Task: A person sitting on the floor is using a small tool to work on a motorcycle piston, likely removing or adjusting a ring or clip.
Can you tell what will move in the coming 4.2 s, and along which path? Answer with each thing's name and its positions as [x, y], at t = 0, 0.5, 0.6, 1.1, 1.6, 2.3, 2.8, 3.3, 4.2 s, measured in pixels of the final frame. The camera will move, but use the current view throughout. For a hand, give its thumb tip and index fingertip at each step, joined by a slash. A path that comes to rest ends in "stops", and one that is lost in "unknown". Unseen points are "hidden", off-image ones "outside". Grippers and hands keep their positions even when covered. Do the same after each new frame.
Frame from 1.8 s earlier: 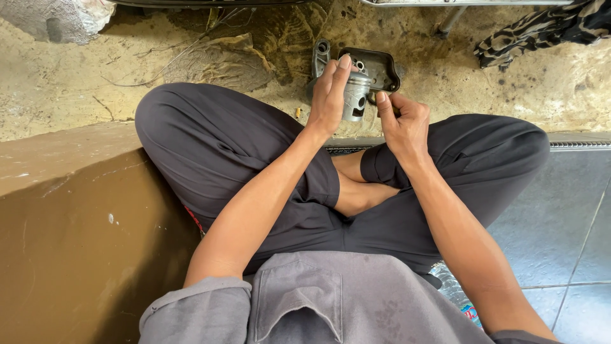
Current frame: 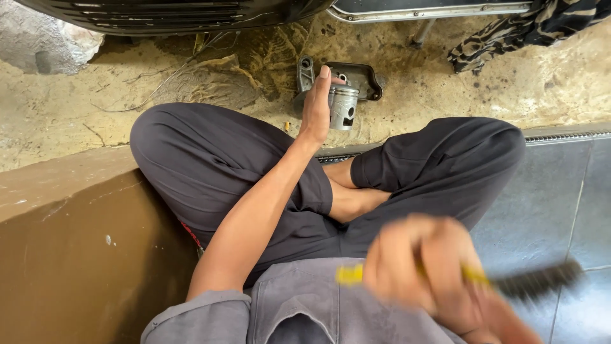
yellow-handled wire brush: [468, 275] hidden hidden hidden [388, 106] [366, 108] [362, 107] stops
left hand: [325, 72]/[345, 87] [325, 73]/[349, 86] [325, 74]/[350, 87] [328, 76]/[348, 85] [331, 77]/[346, 83] [354, 86]/[349, 94] [352, 87]/[347, 93] [350, 86]/[346, 91] [346, 75]/[337, 82]

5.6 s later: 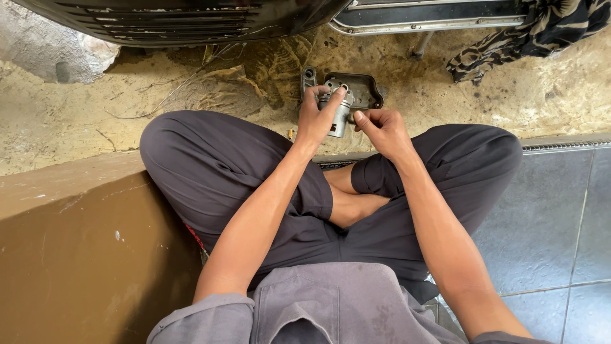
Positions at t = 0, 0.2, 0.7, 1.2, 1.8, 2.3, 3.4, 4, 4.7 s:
left hand: [344, 87]/[328, 90] [349, 91]/[334, 95] [353, 95]/[332, 96] [347, 91]/[329, 93] [347, 91]/[330, 93] [345, 91]/[327, 93] [350, 95]/[328, 95] [352, 97]/[328, 97] [351, 101]/[327, 98]
right hand: [359, 108]/[358, 130] [361, 108]/[359, 130] [361, 109]/[360, 130] [354, 118]/[356, 124] [355, 117]/[355, 122] [353, 121]/[353, 123] [353, 122]/[353, 126] [354, 118]/[356, 122] [348, 127]/[353, 128]

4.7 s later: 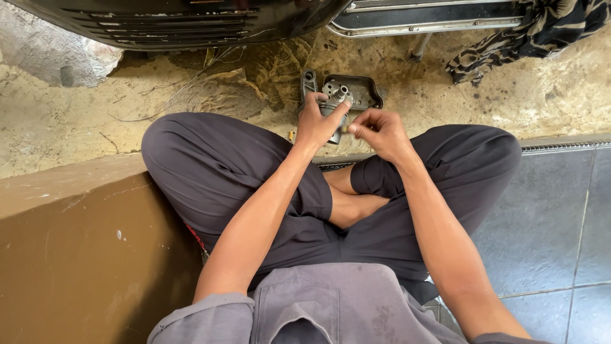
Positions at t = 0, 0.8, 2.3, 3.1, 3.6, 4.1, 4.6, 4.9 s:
yellow-handled wire brush: [347, 129] [350, 124] [347, 134] [350, 124] [352, 118] [388, 103] [363, 147] [360, 142]
left hand: [350, 102]/[326, 100] [350, 102]/[325, 101] [348, 101]/[324, 101] [348, 99]/[324, 100] [347, 99]/[324, 100] [342, 92]/[334, 96] [345, 95]/[335, 99] [339, 102]/[335, 108]
right hand: [347, 128]/[351, 130] [349, 125]/[352, 128] [347, 129]/[352, 131] [350, 123]/[354, 126] [353, 116]/[356, 122] [386, 106]/[380, 94] [365, 152]/[360, 136] [360, 146]/[353, 133]

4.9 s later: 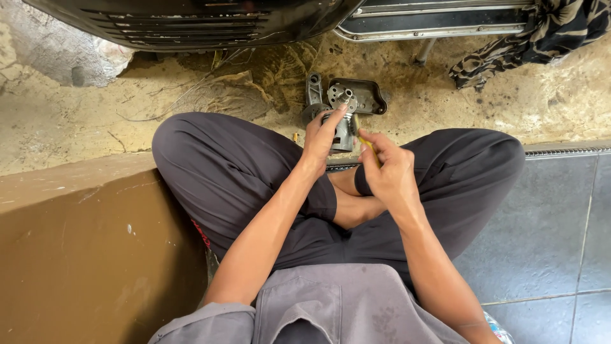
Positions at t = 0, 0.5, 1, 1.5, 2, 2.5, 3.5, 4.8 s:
yellow-handled wire brush: [366, 144] [359, 155] [359, 155] [360, 144] [362, 137] [363, 144] [359, 157] [357, 158]
right hand: [365, 149]/[359, 136] [354, 155]/[345, 146] [357, 157]/[350, 149] [358, 147]/[351, 139] [359, 141]/[352, 132] [358, 144]/[351, 136] [358, 157]/[350, 149] [356, 159]/[349, 151]

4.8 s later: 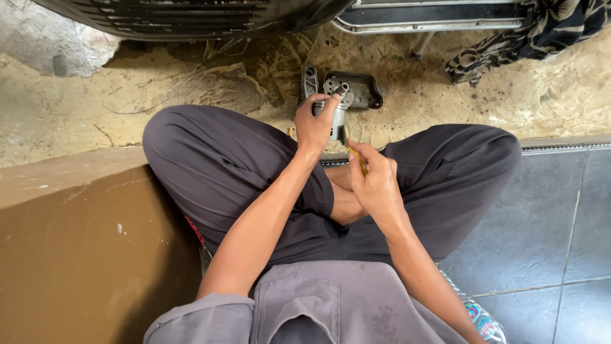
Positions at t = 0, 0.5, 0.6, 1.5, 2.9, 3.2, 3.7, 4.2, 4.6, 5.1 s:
yellow-handled wire brush: [356, 154] [356, 149] [361, 137] [359, 137] [356, 155] [360, 136] [358, 146] [360, 146] [369, 121] [370, 102]
left hand: [337, 94]/[333, 97] [338, 95]/[334, 98] [340, 97]/[335, 99] [336, 96]/[333, 98] [334, 95]/[333, 98] [335, 97]/[335, 100] [333, 94]/[333, 99] [334, 93]/[334, 95] [337, 90]/[336, 91] [368, 112]/[342, 90]
right hand: [355, 155]/[348, 146] [355, 153]/[348, 145] [357, 140]/[351, 132] [355, 141]/[349, 132] [350, 156]/[344, 147] [357, 141]/[350, 132] [355, 148]/[349, 138] [359, 148]/[351, 138] [368, 125]/[363, 112] [376, 100]/[371, 106]

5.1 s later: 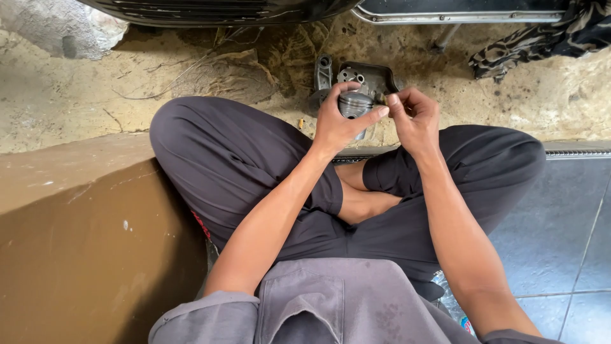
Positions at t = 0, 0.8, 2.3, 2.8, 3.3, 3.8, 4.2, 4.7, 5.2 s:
yellow-handled wire brush: [387, 98] [398, 109] [398, 110] [399, 113] [399, 111] [395, 108] [401, 112] [399, 114] [390, 109]
left hand: [384, 111]/[358, 85] [389, 116]/[360, 86] [389, 116]/[358, 89] [393, 124]/[356, 88] [393, 124]/[356, 88] [391, 123]/[359, 89] [387, 132]/[356, 91] [365, 124]/[352, 92] [367, 130]/[341, 84]
right hand: [393, 96]/[387, 103] [378, 102]/[384, 104] [381, 100]/[386, 105] [379, 103]/[386, 106] [381, 102]/[386, 104] [383, 101]/[387, 104] [382, 103]/[388, 106] [370, 105]/[380, 109] [370, 100]/[379, 104]

